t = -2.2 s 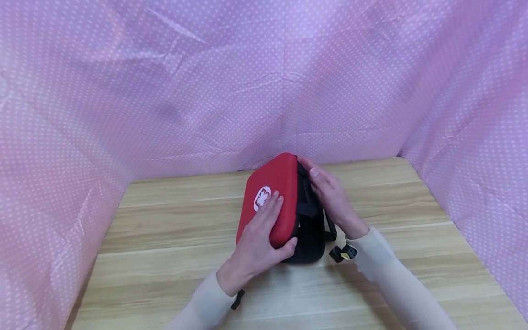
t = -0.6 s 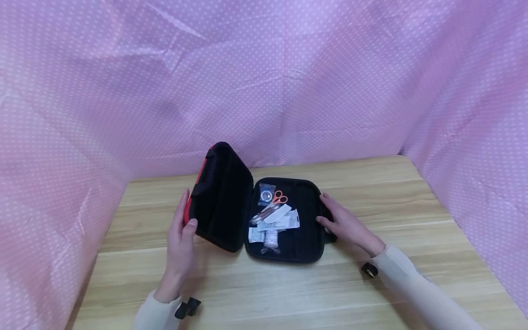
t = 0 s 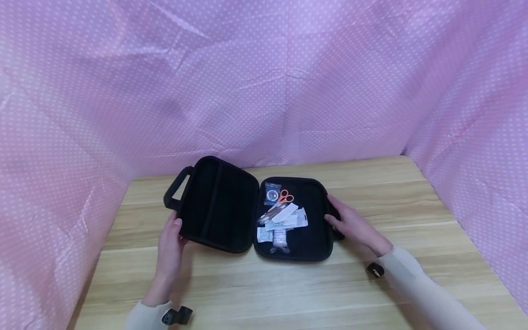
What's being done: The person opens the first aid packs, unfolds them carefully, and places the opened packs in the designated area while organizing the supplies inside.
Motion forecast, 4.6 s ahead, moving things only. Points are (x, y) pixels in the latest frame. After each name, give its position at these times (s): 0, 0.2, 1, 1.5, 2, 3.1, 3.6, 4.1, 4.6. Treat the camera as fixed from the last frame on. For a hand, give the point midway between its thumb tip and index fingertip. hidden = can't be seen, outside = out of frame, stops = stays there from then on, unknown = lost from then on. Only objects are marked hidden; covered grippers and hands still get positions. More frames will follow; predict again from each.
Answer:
red and black first aid case: (256, 213) (260, 213) (268, 218) stops
left hand: (174, 213) (182, 218) (189, 246) (188, 249) (182, 232) (202, 227) (202, 227) (213, 219) (244, 207)
right hand: (327, 206) (332, 205) (339, 204) (339, 203) (340, 204) (340, 203) (340, 203) (336, 200) (325, 208)

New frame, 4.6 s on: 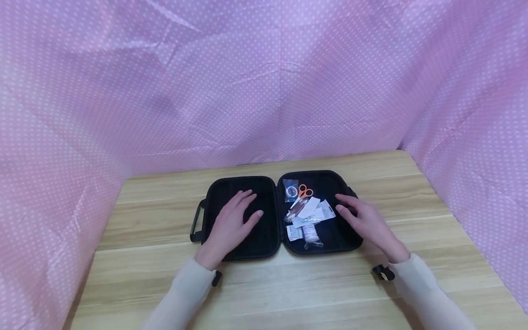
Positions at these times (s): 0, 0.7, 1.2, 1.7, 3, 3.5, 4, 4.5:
slim brown tool in clear wrapper: (296, 208) (296, 208) (294, 209) (284, 204) (217, 199) stops
left hand: (257, 206) (294, 214) (291, 214) (279, 206) (205, 204) (200, 202) (200, 201) (205, 202)
right hand: (337, 202) (328, 211) (326, 211) (317, 219) (313, 229) (313, 228) unknown

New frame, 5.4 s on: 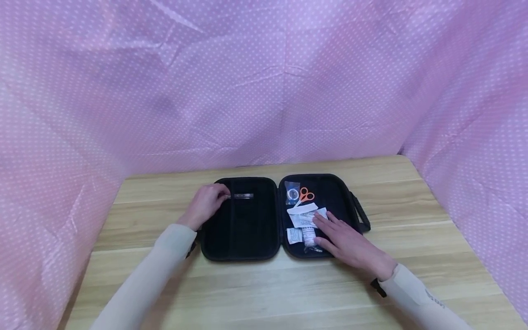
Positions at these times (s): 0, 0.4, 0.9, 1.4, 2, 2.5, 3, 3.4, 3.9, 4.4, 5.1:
left hand: (224, 197) (227, 196) (226, 196) (227, 192) (256, 198) (293, 220) (308, 223) (304, 216) (295, 195) (293, 198) (291, 193)
right hand: (314, 231) (314, 231) (314, 231) (313, 231) (319, 228) (325, 231) unknown

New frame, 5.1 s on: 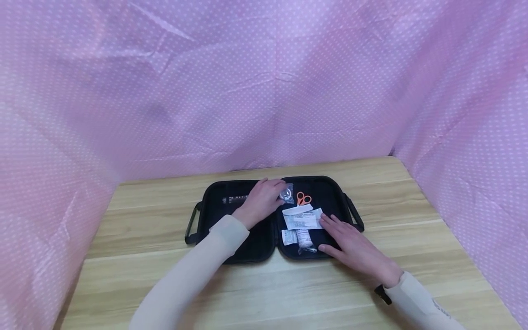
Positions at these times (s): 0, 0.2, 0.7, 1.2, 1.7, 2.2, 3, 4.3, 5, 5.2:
tape roll in clear bag: (285, 193) (283, 195) (264, 199) (242, 199) (222, 204) (215, 210) (219, 215) (237, 213) (242, 212) (243, 211)
left hand: (285, 195) (282, 197) (263, 200) (240, 203) (219, 207) (212, 214) (215, 215) (226, 206) (225, 203) (223, 201)

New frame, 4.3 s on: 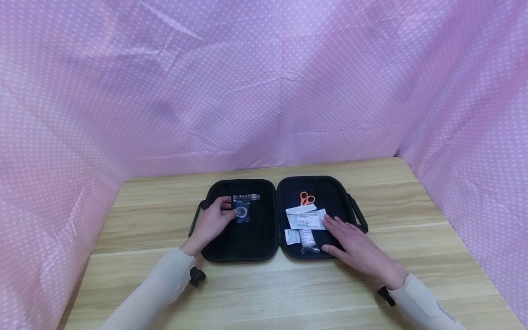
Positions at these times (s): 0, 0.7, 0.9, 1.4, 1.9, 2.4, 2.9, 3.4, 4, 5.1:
white wrapped adhesive bandage: (300, 209) (300, 209) (300, 209) (300, 209) (300, 209) (300, 209) (304, 209) (302, 210) (303, 199) (287, 207)
left hand: (230, 205) (229, 202) (227, 200) (255, 201) (287, 207) (302, 212) (302, 213) (300, 214) (298, 204) (284, 207)

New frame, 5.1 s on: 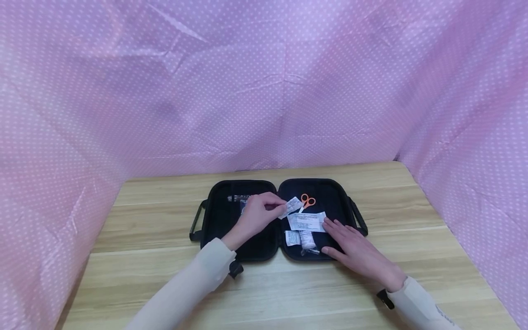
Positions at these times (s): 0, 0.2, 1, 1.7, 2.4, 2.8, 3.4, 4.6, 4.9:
white wrapped adhesive bandage: (289, 208) (287, 210) (250, 218) (221, 214) (226, 216) (232, 216) (236, 216) stops
left hand: (285, 208) (283, 210) (244, 219) (215, 214) (220, 216) (225, 215) (227, 215) (227, 215) (227, 210)

